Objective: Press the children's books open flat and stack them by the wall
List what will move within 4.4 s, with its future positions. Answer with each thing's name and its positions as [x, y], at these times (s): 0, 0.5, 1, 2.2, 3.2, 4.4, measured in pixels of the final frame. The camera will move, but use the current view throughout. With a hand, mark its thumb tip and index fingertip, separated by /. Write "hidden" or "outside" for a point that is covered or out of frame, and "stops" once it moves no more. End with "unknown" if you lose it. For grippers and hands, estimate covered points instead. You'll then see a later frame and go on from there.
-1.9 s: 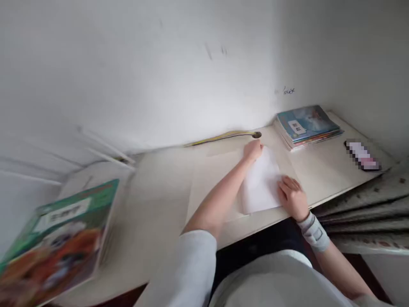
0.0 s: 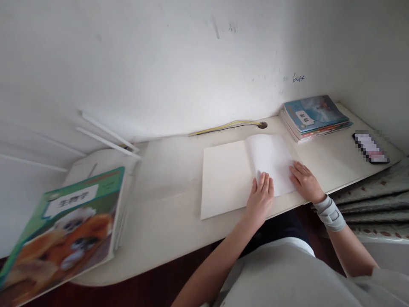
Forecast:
blue math textbook with city photo and clear cover: [251, 172] [251, 172] [256, 172] [256, 175] [255, 174] [259, 173]
left hand: [266, 192]/[271, 180] [203, 192]/[202, 179] [201, 195]/[201, 188] [213, 197]/[211, 182] [274, 196]/[282, 185] [201, 179]/[205, 179]
right hand: [292, 176]/[289, 168] [257, 177]/[253, 169] [257, 167]/[252, 162] [283, 174]/[284, 161] [304, 176]/[301, 167] [258, 169]/[256, 156]

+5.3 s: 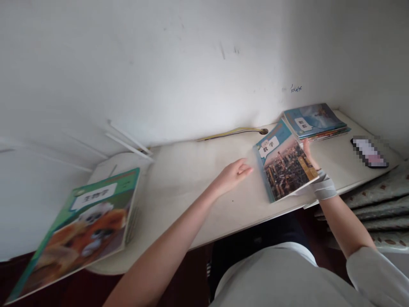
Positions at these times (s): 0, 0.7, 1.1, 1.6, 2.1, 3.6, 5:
blue math textbook with city photo and clear cover: [286, 164] [278, 171] [280, 170] [282, 170] [279, 171] [269, 172] [262, 174]
left hand: [254, 169]/[250, 162] [236, 189]/[232, 175] [257, 192]/[251, 180] [257, 192]/[252, 179] [254, 194]/[252, 183] [240, 200]/[235, 185] [227, 206]/[227, 196]
right hand: [297, 145]/[281, 153] [278, 157]/[277, 144] [252, 177]/[250, 166] [254, 174]/[252, 165] [261, 163]/[261, 152] [239, 223]/[237, 193] [241, 203]/[242, 184]

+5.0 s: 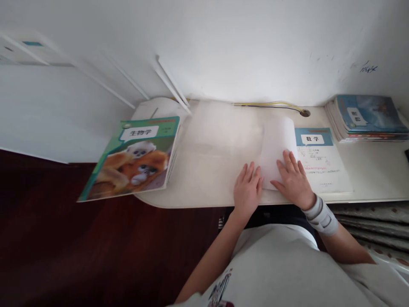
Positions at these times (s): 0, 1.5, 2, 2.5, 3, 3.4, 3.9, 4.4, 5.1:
blue math textbook with city photo and clear cover: [300, 159] [300, 162] [299, 161] [297, 162] [299, 162] [299, 162] [298, 162] [295, 162] [292, 162]
left hand: [260, 178]/[260, 168] [276, 188]/[270, 173] [265, 143]/[267, 145] [255, 129]/[256, 133] [292, 189]/[291, 173] [286, 198]/[290, 191] [289, 198]/[294, 188] [289, 196]/[294, 186] [285, 195]/[288, 187]
right hand: [273, 179]/[277, 162] [270, 138]/[266, 135] [269, 138]/[265, 136] [270, 138]/[263, 136] [270, 137]/[264, 138] [280, 124]/[277, 120] [282, 138]/[285, 123] [278, 142]/[280, 126] [275, 142]/[279, 127]

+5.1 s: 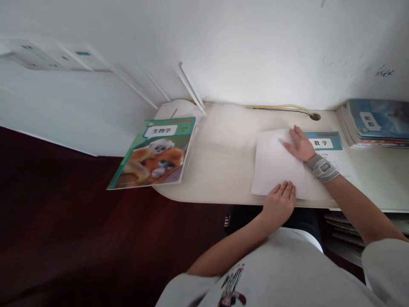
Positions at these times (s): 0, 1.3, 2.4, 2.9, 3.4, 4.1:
blue math textbook with city photo and clear cover: [300, 165] [308, 165] [310, 161] [325, 165] [322, 165] [313, 178]
left hand: [292, 197]/[295, 189] [277, 119]/[278, 127] [277, 127]/[290, 138] [324, 127]/[320, 117] [320, 137]/[311, 125] [341, 147]/[339, 153]
right hand: [284, 144]/[288, 130] [303, 143]/[303, 134] [306, 148]/[301, 142] [345, 144]/[319, 140] [332, 190]/[345, 173] [348, 179]/[338, 174]

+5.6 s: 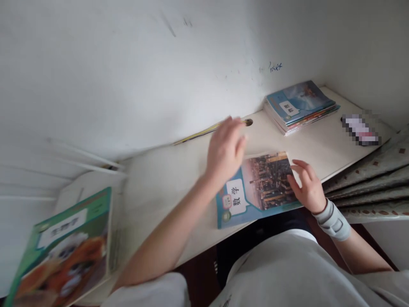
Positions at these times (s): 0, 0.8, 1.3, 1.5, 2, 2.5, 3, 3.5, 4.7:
blue math textbook with city photo and clear cover: [258, 188] [261, 187] [250, 180] [255, 184] [255, 182] [248, 186] [249, 189] stops
left hand: [245, 140]/[248, 128] [222, 166]/[222, 169] [200, 171]/[204, 172] [205, 173]/[208, 173] [237, 178]/[227, 167] [239, 183]/[228, 170] [250, 201]/[243, 186] [247, 191]/[244, 177] [229, 178]/[227, 168]
right hand: [289, 179]/[286, 169] [283, 153]/[285, 154] [261, 142]/[260, 141] [262, 144]/[262, 143] [265, 144]/[264, 143] [240, 177]/[238, 163] [240, 175]/[237, 164] [230, 200]/[229, 182] [254, 163]/[251, 155]

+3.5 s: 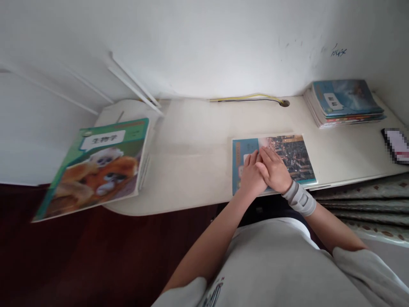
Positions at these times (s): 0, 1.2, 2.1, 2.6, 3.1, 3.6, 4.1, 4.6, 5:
blue math textbook with city photo and clear cover: [272, 163] [272, 165] [274, 164] [272, 163] [270, 133] [269, 126] [277, 130] [275, 150] [274, 151]
left hand: [270, 165]/[269, 152] [257, 148]/[256, 138] [238, 143]/[236, 143] [241, 144]/[234, 142] unknown
right hand: [256, 165]/[257, 151] [283, 142]/[280, 135] [295, 137]/[298, 137] [294, 139]/[299, 140] [290, 116]/[293, 116] [297, 100]/[295, 100] [328, 103]/[329, 96] [327, 187]/[319, 184] [310, 194]/[306, 192]

